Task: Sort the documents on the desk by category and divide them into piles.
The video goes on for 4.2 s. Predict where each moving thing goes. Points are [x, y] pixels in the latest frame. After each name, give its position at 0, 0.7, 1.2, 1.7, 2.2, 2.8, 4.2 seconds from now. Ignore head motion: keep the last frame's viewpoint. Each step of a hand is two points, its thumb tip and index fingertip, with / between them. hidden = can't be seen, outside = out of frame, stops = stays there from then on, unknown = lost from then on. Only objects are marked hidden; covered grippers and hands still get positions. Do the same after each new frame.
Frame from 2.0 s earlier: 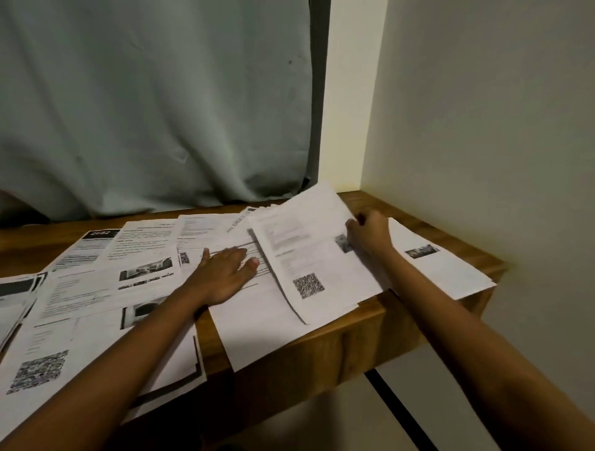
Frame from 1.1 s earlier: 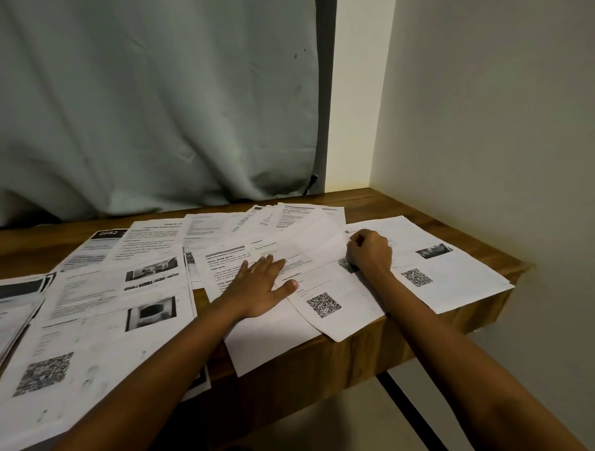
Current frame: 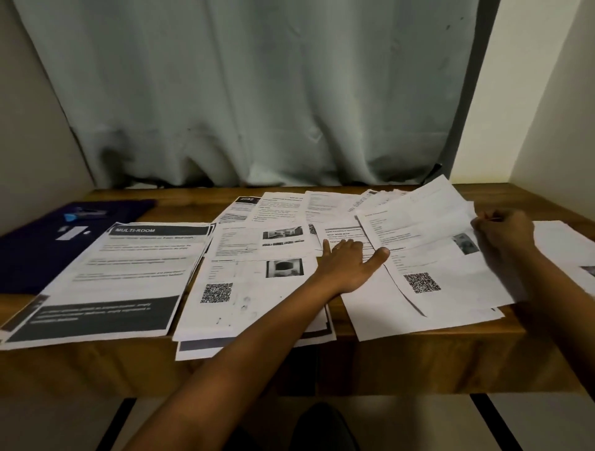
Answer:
sheet with QR code and small photo: [432, 247] [465, 240] [517, 213] [497, 213] [492, 209] [494, 198] [504, 196]
text sheet with thin gray header: [438, 208] [438, 208] [438, 208] [438, 208] [438, 208] [438, 208] [419, 201]
left hand: [386, 250]/[362, 251] [420, 266]/[392, 240] [468, 257]/[444, 229] [460, 241]/[445, 219] [460, 247]/[443, 224] [459, 245]/[436, 222] [457, 235]/[429, 216]
right hand: [470, 224]/[475, 226] [506, 219]/[518, 214] [569, 220]/[575, 218] [541, 198]/[546, 200] [497, 236]/[487, 221] [490, 216]/[494, 213] [449, 218]/[463, 211]

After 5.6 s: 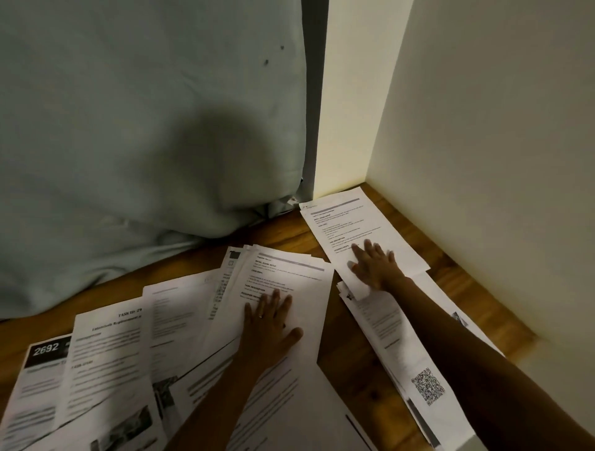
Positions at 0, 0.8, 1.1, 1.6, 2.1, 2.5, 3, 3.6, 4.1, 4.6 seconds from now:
text sheet with thin gray header: [361, 240] [354, 171] [354, 171] [354, 171] [354, 171] [354, 171] [354, 171] hidden hidden hidden
text sheet with thin gray header: [279, 302] [280, 297] [273, 287] [342, 236] [373, 243] [373, 246] [373, 246] hidden hidden hidden
blinkit sheet: hidden hidden hidden [274, 300] [274, 300] [274, 300] [270, 300] [357, 233] [364, 252] [365, 250]
left hand: [301, 329]/[286, 289] [258, 332]/[228, 301] [252, 328]/[226, 297] [260, 329]/[237, 292] [283, 322]/[249, 295] [265, 318]/[229, 295] [263, 319]/[226, 296] [269, 318]/[239, 292] [267, 318]/[236, 294] [255, 318]/[218, 297]
right hand: [350, 263]/[355, 243] [307, 314]/[319, 305] [312, 300]/[317, 300] [389, 219]/[394, 221] [409, 226]/[410, 224] [351, 257]/[352, 258] [302, 308]/[311, 299] [392, 214]/[395, 216] [390, 228]/[396, 224] [295, 306]/[305, 292]

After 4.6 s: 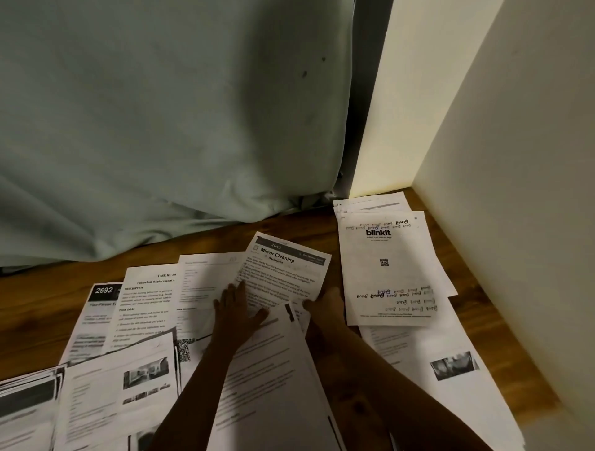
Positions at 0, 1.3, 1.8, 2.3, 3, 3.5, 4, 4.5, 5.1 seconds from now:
Mirror Cleaning sheet: [274, 286] [384, 271] [386, 248] stops
sheet with QR code and wide photo: [205, 299] [205, 299] [205, 299] [205, 299] [228, 299] [226, 290] [218, 267] [160, 287] [167, 406]
left hand: [266, 307]/[238, 279] [371, 295]/[342, 269] [383, 284]/[354, 263] [323, 282]/[297, 262] [207, 335]/[188, 302] [204, 331]/[184, 300] [169, 329]/[144, 299] [0, 338]/[66, 313] [56, 426]/[50, 400]
right hand: [304, 305]/[318, 293] [385, 338]/[373, 289] [399, 296]/[386, 272] [342, 305]/[333, 285] [246, 303]/[275, 288] [255, 284]/[264, 285] [236, 260]/[242, 255] [183, 272]/[175, 280] [181, 383]/[183, 382]

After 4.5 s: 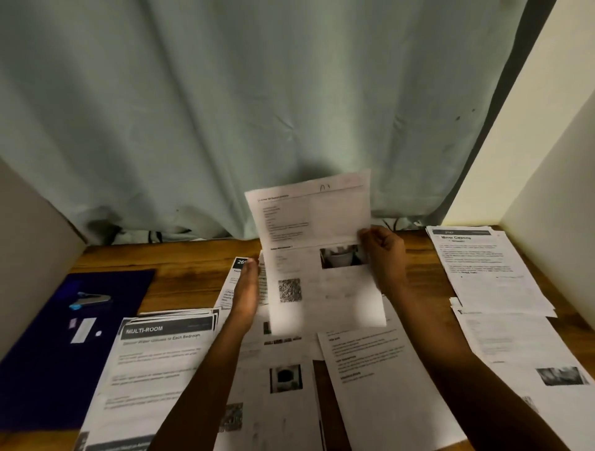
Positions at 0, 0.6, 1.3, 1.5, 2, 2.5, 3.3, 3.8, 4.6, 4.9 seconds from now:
sheet with QR code and wide photo: [318, 253] [284, 362] [277, 369] [276, 369] [358, 332] [382, 346] [495, 367] [413, 375] [416, 366] [399, 357]
left hand: [251, 251]/[258, 256] [245, 332]/[233, 318] [259, 369]/[237, 339] [259, 369]/[239, 340] [257, 374]/[234, 343] [261, 374]/[239, 340] [357, 383]/[330, 343] [361, 378]/[329, 348] [363, 355]/[328, 331] [349, 339]/[318, 313]
right hand: [362, 232]/[357, 236] [320, 332]/[321, 332] [315, 352]/[320, 331] [316, 349]/[316, 343] [399, 326]/[399, 325] [423, 337]/[427, 340] [525, 353]/[528, 354] [420, 348]/[420, 349] [385, 307]/[388, 297] [364, 290]/[375, 283]

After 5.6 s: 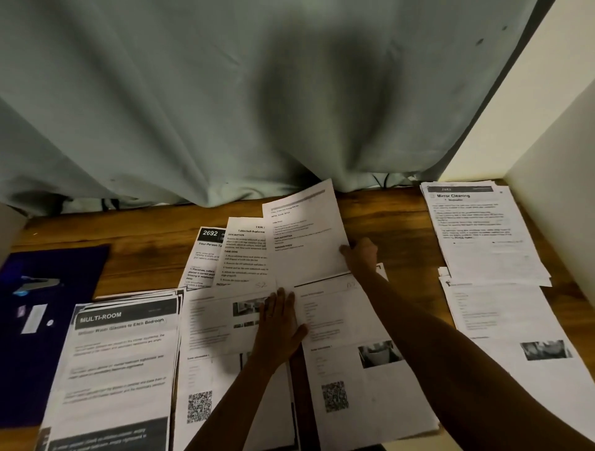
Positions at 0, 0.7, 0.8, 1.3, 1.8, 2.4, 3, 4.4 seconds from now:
text sheet with thin gray header: [307, 237] [362, 248] [368, 285] [364, 350] [361, 359] stops
Task ID text sheet: [244, 253] [244, 253] [244, 253] [244, 253] [244, 253] [256, 262] [242, 247] [231, 380]
left hand: [307, 321]/[287, 287] [291, 311]/[273, 285] [290, 312]/[271, 286] [315, 340]/[293, 300] [300, 329]/[276, 290] [251, 333]/[235, 306] [253, 333]/[237, 305] [234, 358]/[222, 324]
right hand: [343, 247]/[349, 247] [407, 227]/[415, 237] [413, 268]/[414, 274] [408, 351]/[415, 341] [361, 311]/[368, 296] [286, 274]/[309, 259] [278, 241]/[280, 238] [266, 384]/[278, 338]

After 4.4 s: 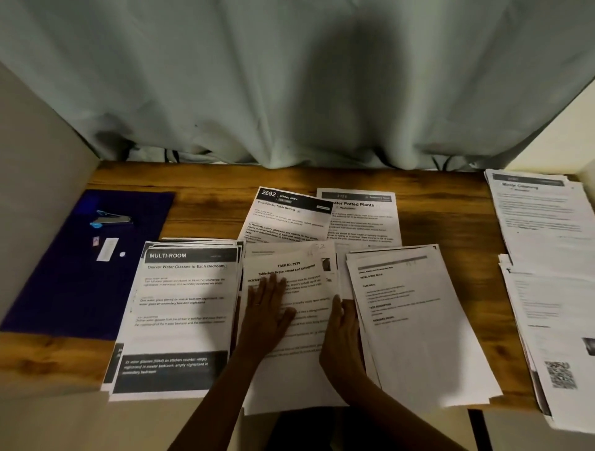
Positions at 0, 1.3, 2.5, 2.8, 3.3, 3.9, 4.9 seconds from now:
Water Potted Plants sheet: [363, 231] [360, 230] [402, 162] [433, 191] [479, 288] [531, 336] [552, 333]
left hand: [295, 307]/[282, 277] [324, 290]/[307, 259] [328, 283]/[308, 255] [362, 267]/[338, 239] [410, 306]/[388, 283] [462, 342]/[426, 296] [468, 321]/[440, 289]
right hand: [321, 337]/[338, 295] [375, 240]/[408, 225] [444, 168]/[441, 166] [487, 189]/[477, 193] [541, 287]/[534, 287] [593, 324]/[583, 325] outside

